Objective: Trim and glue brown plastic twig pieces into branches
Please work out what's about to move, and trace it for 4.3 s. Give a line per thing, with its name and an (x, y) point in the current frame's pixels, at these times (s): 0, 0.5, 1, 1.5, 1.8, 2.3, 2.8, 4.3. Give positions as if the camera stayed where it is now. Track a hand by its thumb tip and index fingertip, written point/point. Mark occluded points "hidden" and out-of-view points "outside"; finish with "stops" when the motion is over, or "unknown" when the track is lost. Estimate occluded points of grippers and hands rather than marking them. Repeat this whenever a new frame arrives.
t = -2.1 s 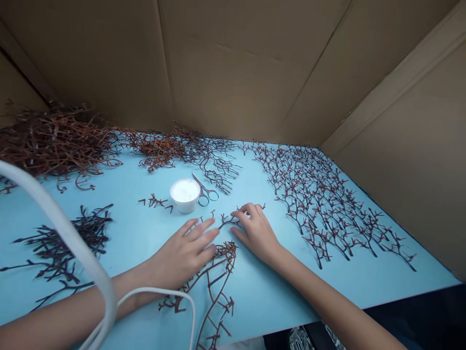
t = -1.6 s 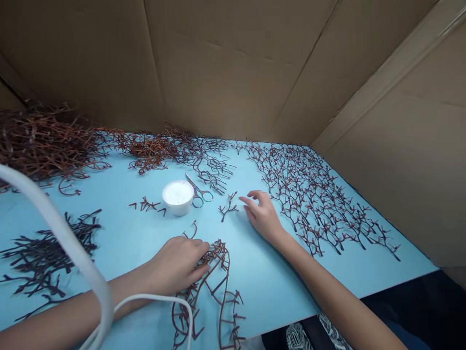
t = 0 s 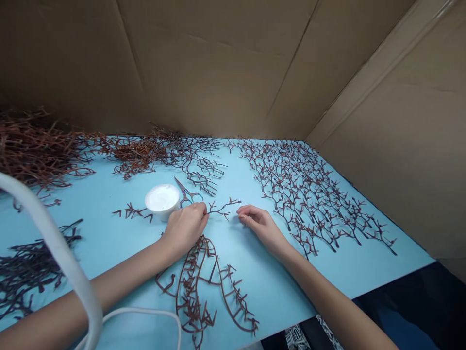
small dark plastic branch: (221, 209) (227, 217) (232, 222) (231, 223) (225, 222) (227, 225) (227, 226) (225, 229)
left hand: (205, 214)/(205, 218) (210, 223)/(210, 227) (217, 216)/(220, 214) (230, 231)/(231, 235) (226, 225)/(223, 231) (226, 227)/(224, 235) (227, 229)/(224, 236) (224, 233)/(220, 242)
right hand: (239, 216)/(238, 220) (235, 215)/(234, 217) (238, 214)/(236, 216) (233, 221)/(232, 225) (237, 220)/(235, 223) (234, 222)/(232, 226) (232, 224)/(230, 228) (228, 229)/(231, 238)

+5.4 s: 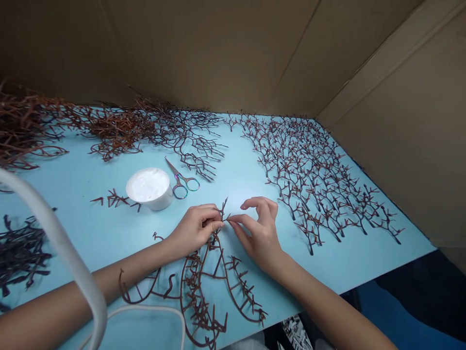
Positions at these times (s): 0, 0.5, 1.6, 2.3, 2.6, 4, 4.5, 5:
small dark plastic branch: (222, 215) (224, 217) (228, 219) (222, 214) (223, 216) (212, 205) (215, 209) (217, 206)
left hand: (222, 220)/(215, 232) (224, 220)/(216, 235) (225, 223)/(219, 235) (224, 219)/(217, 233) (225, 220)/(216, 235) (217, 204)/(208, 208) (224, 210)/(212, 215) (222, 206)/(221, 207)
right hand: (234, 218)/(230, 222) (234, 219)/(231, 223) (231, 223)/(230, 229) (235, 220)/(232, 225) (233, 226)/(232, 233) (229, 225)/(228, 230) (218, 238)/(219, 240) (234, 227)/(233, 232)

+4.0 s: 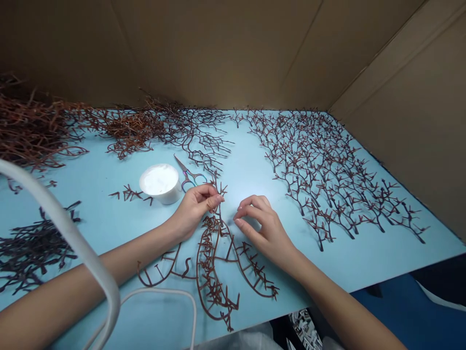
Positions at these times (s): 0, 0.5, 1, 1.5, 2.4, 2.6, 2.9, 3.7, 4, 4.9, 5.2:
small dark plastic branch: (219, 199) (222, 203) (223, 200) (285, 207) (248, 132) (244, 133) (241, 130) stops
brown plastic twig sprue, partly stripped: (191, 269) (191, 269) (191, 269) (191, 269) (191, 269) (191, 269) (191, 269) (185, 287) (175, 271) (140, 300) (160, 292)
brown plastic twig sprue, full: (232, 262) (232, 262) (232, 262) (232, 262) (232, 262) (232, 262) (232, 262) (229, 276) (211, 265) (250, 218) (240, 227)
left hand: (223, 197)/(215, 201) (231, 203)/(219, 208) (229, 200)/(227, 201) (281, 216)/(288, 211) (230, 138)/(240, 133) (227, 139)/(237, 134) (215, 155)/(229, 153) (197, 239)/(198, 232) (196, 231)/(201, 205) (171, 239)/(180, 229) (166, 236)/(171, 237)
right hand: (236, 218)/(235, 223) (225, 230)/(226, 232) (241, 220)/(240, 225) (299, 234)/(299, 240) (252, 137)/(249, 139) (248, 138)/(248, 139) (267, 141)/(260, 145) (212, 228)/(215, 233) (201, 214)/(205, 225) (272, 160)/(275, 175) (238, 183)/(237, 189)

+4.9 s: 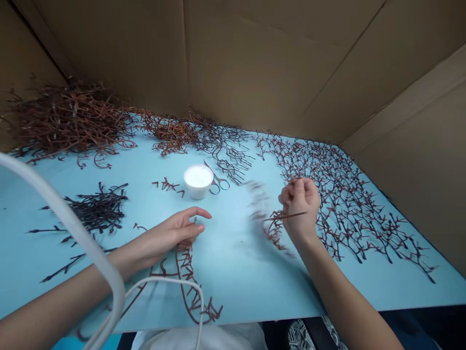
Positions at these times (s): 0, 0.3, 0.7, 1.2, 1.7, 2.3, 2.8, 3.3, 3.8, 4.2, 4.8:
brown plastic twig sprue, partly stripped: (173, 271) (193, 266) (200, 257) (182, 258) (168, 253) (178, 227) (186, 234) (195, 255) (194, 258) (188, 264) (178, 276)
brown plastic twig sprue, full: (272, 219) (257, 230) (262, 220) stops
left hand: (208, 224)/(210, 219) (205, 220)/(206, 222) (200, 215)/(195, 222) (187, 206)/(186, 206) (163, 201)/(160, 236) (163, 195)/(172, 195) (180, 202)/(194, 200) (201, 227)/(204, 215) (196, 226)/(187, 202) (201, 230)/(201, 223) (197, 236)/(191, 255)
right hand: (297, 174)/(296, 187) (260, 192)/(257, 197) (204, 220)/(211, 217) (188, 211)/(192, 224) (183, 196)/(193, 219) (184, 184)/(172, 179) (182, 207)/(193, 214) (195, 225)/(206, 227) (185, 245)/(202, 223) (196, 232)/(196, 244) (209, 199)/(205, 212)

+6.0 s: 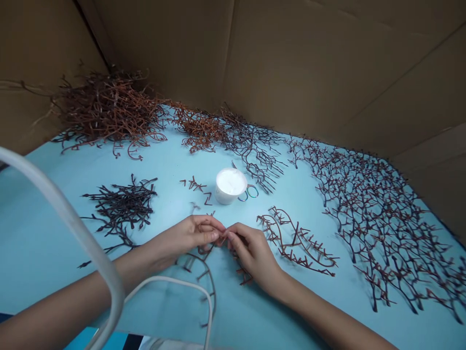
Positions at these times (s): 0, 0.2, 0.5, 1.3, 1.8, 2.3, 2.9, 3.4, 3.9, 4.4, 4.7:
brown plastic twig sprue, partly stripped: (211, 258) (213, 255) (213, 263) (211, 259) (209, 266) (209, 263) (199, 250) (197, 251) (196, 259) (193, 250) (189, 250)
left hand: (224, 234)/(224, 232) (230, 246)/(226, 240) (235, 247)/(224, 261) (234, 253)/(214, 257) (230, 266)/(215, 267) (230, 264)/(211, 273) (224, 243)/(212, 243) (225, 234)/(208, 237) (228, 240)/(219, 249) (227, 232)/(213, 245) (221, 225)/(211, 240)
right hand: (228, 231)/(225, 244) (230, 228)/(225, 232) (229, 229)/(223, 233) (229, 227)/(225, 242) (224, 242)/(235, 263) (226, 227)/(235, 250) (225, 216)/(213, 205) (216, 252)/(219, 256) (223, 236)/(221, 243) (236, 221)/(232, 227) (223, 227)/(213, 214)

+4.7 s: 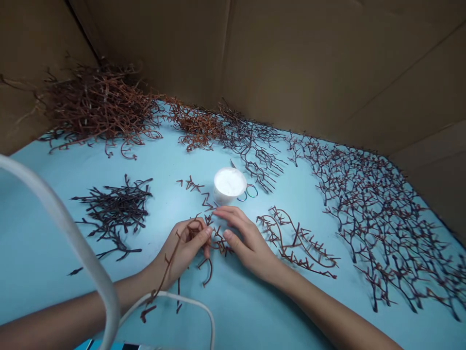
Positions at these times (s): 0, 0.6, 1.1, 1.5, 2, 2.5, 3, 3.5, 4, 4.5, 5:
brown plastic twig sprue, partly stripped: (186, 256) (190, 268) (188, 254) (188, 255) (187, 251) (183, 259) (174, 233) (142, 204) (140, 202) (136, 202) (136, 200)
left hand: (219, 228)/(209, 244) (221, 242)/(211, 263) (213, 225)/(214, 236) (217, 227)/(211, 239) (207, 223)/(210, 227) (218, 230)/(203, 256) (191, 200)/(189, 215) (148, 175)/(150, 186) (150, 174)/(150, 184) (148, 172)/(145, 183) (145, 171)/(144, 182)
right hand: (222, 230)/(211, 216) (234, 243)/(224, 279) (225, 222)/(218, 217) (218, 240)/(219, 232) (224, 224)/(227, 237) (234, 226)/(232, 237) (223, 222)/(211, 213) (195, 264)/(187, 225) (169, 192)/(173, 177) (188, 206)/(185, 204) (181, 211)/(180, 189)

